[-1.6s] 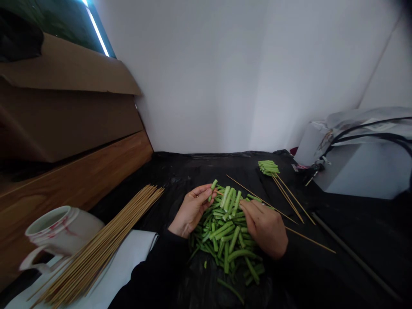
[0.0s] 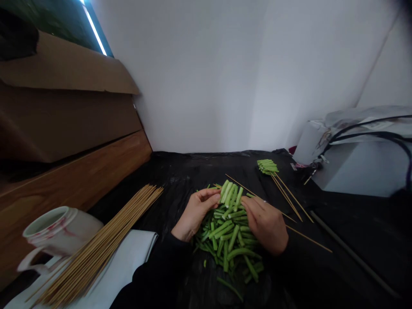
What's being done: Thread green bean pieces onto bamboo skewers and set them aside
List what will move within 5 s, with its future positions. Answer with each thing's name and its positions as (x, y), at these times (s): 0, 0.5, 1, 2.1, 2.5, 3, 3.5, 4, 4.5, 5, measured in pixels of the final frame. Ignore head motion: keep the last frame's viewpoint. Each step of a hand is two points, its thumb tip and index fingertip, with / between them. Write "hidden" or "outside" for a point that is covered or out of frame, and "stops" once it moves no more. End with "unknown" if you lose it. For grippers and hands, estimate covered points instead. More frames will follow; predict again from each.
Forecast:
bamboo skewer with green beans: (237, 198) (241, 195) (240, 195) (235, 201) (235, 201) (235, 201) (235, 202) (234, 202) (234, 203) (246, 188)
green bean piece: (223, 190) (228, 187) (228, 186) (221, 193) (221, 193) (222, 193) (221, 193) (220, 194) (220, 195) (235, 177)
green bean piece: hidden hidden hidden (207, 186) (209, 186) (210, 185) (212, 186) (214, 186) (217, 190) (232, 175)
left hand: (222, 196)/(221, 193) (234, 214)/(229, 213) (228, 210)/(227, 208) (208, 187)/(211, 185) (210, 188)/(213, 186) (212, 189)/(212, 186) (214, 191)/(213, 187) (215, 191)/(213, 190) (218, 194)/(215, 192) (225, 201)/(226, 196)
right hand: (247, 206)/(239, 201) (249, 201)/(244, 198) (249, 201)/(244, 200) (245, 207)/(238, 204) (245, 207)/(238, 204) (245, 207)/(238, 204) (244, 208)/(237, 206) (243, 209)/(236, 206) (244, 209)/(237, 210) (253, 195)/(249, 194)

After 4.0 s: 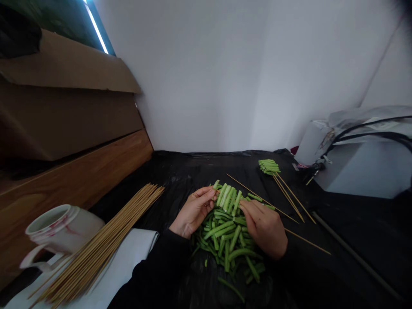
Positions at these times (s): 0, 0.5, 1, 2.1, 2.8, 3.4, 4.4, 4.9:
bamboo skewer with green beans: (236, 203) (235, 203) (248, 188) (236, 206) (240, 200) (236, 201) stops
green bean piece: (221, 194) (221, 195) (237, 178) (221, 196) (226, 191) (222, 192) stops
green bean piece: (216, 186) (218, 190) (233, 175) (218, 194) (223, 188) (219, 191) stops
green bean piece: hidden hidden hidden hidden (208, 183) (211, 183) (212, 185) (215, 189)
left hand: (216, 191)/(214, 190) (220, 194)/(216, 192) (226, 201)/(228, 196) (230, 210)/(229, 208) (212, 187)/(212, 186) (211, 187)/(212, 184) (213, 189)/(213, 187) (217, 193)/(217, 190)
right hand: (244, 209)/(238, 206) (246, 210)/(238, 211) (255, 195)/(251, 194) (240, 208)/(245, 214) (245, 204)/(246, 210) (245, 205)/(238, 202) (245, 207)/(237, 206) (246, 208)/(237, 207)

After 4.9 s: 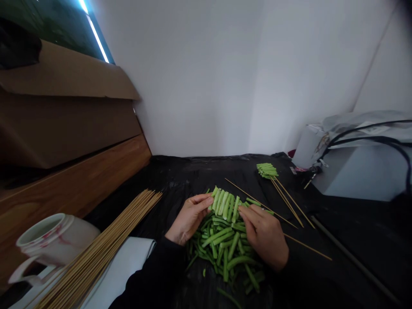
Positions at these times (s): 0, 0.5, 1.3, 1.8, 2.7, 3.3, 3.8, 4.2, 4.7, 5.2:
bamboo skewer with green beans: (234, 209) (230, 207) (222, 205) (224, 207) (219, 201) (262, 176) (280, 176) (281, 178) (280, 180) (282, 185)
green bean piece: (213, 195) (210, 192) (202, 192) (205, 191) (193, 187) hidden hidden hidden hidden hidden
left hand: (215, 199)/(215, 196) (215, 196)/(218, 197) (219, 202)/(218, 198) (208, 192)/(212, 193) (195, 184)/(198, 187) (199, 190)/(199, 186) (202, 194)/(202, 188) stops
right hand: (244, 214)/(236, 213) (240, 215)/(232, 210) (240, 217)/(231, 210) (241, 218)/(230, 213) (244, 211)/(238, 203) (274, 190)/(267, 184) (291, 191)/(285, 184) (292, 194)/(287, 186) (291, 196)/(286, 187) (294, 197)/(289, 188)

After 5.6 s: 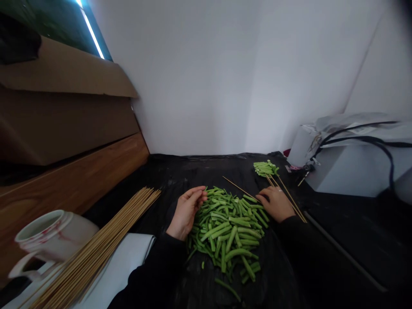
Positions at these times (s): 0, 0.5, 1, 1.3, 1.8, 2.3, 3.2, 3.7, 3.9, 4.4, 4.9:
bamboo skewer: (254, 197) (257, 195) (259, 188) (262, 186) (230, 215) (231, 209) (242, 194) (248, 192) hidden hidden hidden
green bean piece: hidden hidden hidden (229, 206) (227, 204) (220, 199) (197, 188) (198, 187) (200, 189) (203, 190) (208, 190)
left hand: (204, 191)/(205, 188) (227, 211)/(225, 215) (233, 220)/(233, 221) (223, 201)/(223, 203) (221, 198)/(219, 203) (221, 199)/(222, 200) (199, 187)/(202, 185) (199, 188)/(202, 185) (200, 188)/(204, 187) (205, 190)/(208, 189) (209, 191)/(213, 190)
right hand: (259, 195)/(260, 197) (261, 195)/(261, 198) (257, 191)/(256, 193) (257, 189)/(257, 185) (235, 211)/(231, 204) (232, 211)/(231, 204) (254, 195)/(249, 188) (258, 192)/(252, 185) (260, 189)/(257, 181) (267, 185)/(260, 183) (256, 188)/(246, 190)

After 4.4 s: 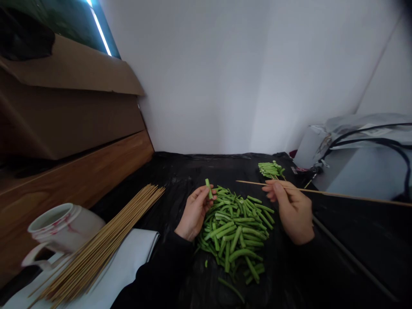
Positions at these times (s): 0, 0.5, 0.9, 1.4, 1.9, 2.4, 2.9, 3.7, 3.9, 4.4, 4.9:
bamboo skewer: (315, 192) (280, 190) (278, 187) (293, 215) (291, 219) (292, 219) (291, 220) (287, 225) (285, 227) (277, 228) (279, 229)
green bean piece: (209, 189) (214, 189) (216, 190) (222, 193) (222, 193) (222, 193) (222, 192) (225, 193) (225, 194) (226, 196) (228, 199)
left hand: (211, 188)/(213, 188) (214, 190)/(218, 189) (219, 193)/(219, 190) (224, 196)/(227, 192) (224, 196)/(227, 192) (224, 197)/(226, 193) (224, 197)/(226, 192) (227, 201)/(225, 195) (227, 202)/(225, 196) (228, 203)/(225, 197) (231, 207)/(229, 200)
right hand: (275, 185)/(267, 183) (263, 188)/(252, 190) (239, 220)/(232, 213) (250, 207)/(241, 196) (250, 208)/(240, 197) (250, 208)/(240, 197) (250, 210)/(240, 198) (250, 212)/(238, 202) (249, 213)/(237, 202) (246, 214)/(234, 205) (245, 215)/(235, 205)

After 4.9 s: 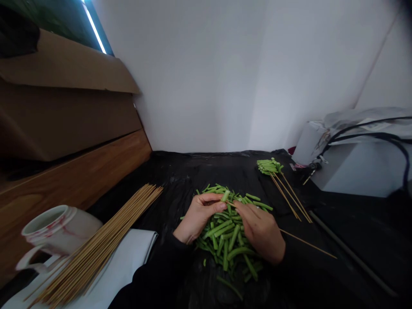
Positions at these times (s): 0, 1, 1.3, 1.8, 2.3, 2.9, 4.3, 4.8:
bamboo skewer: (277, 227) (277, 226) (274, 225) (280, 220) (300, 225) (293, 232) (282, 219) (288, 219)
green bean piece: (225, 197) (234, 221) (233, 218) (242, 198) (248, 195) (243, 200) (236, 202) (236, 201)
left hand: (228, 206)/(227, 199) (218, 204)/(223, 195) (219, 204)/(223, 196) (224, 198)/(226, 195) (226, 202)/(229, 201) (228, 203)/(231, 203) (221, 195)/(221, 192) (219, 195)/(222, 191)
right hand: (243, 213)/(232, 204) (240, 228)/(238, 231) (237, 226)/(235, 228) (245, 202)/(245, 207) (252, 198)/(250, 203) (246, 204)/(244, 207) (246, 207)/(238, 205) (246, 207)/(237, 202)

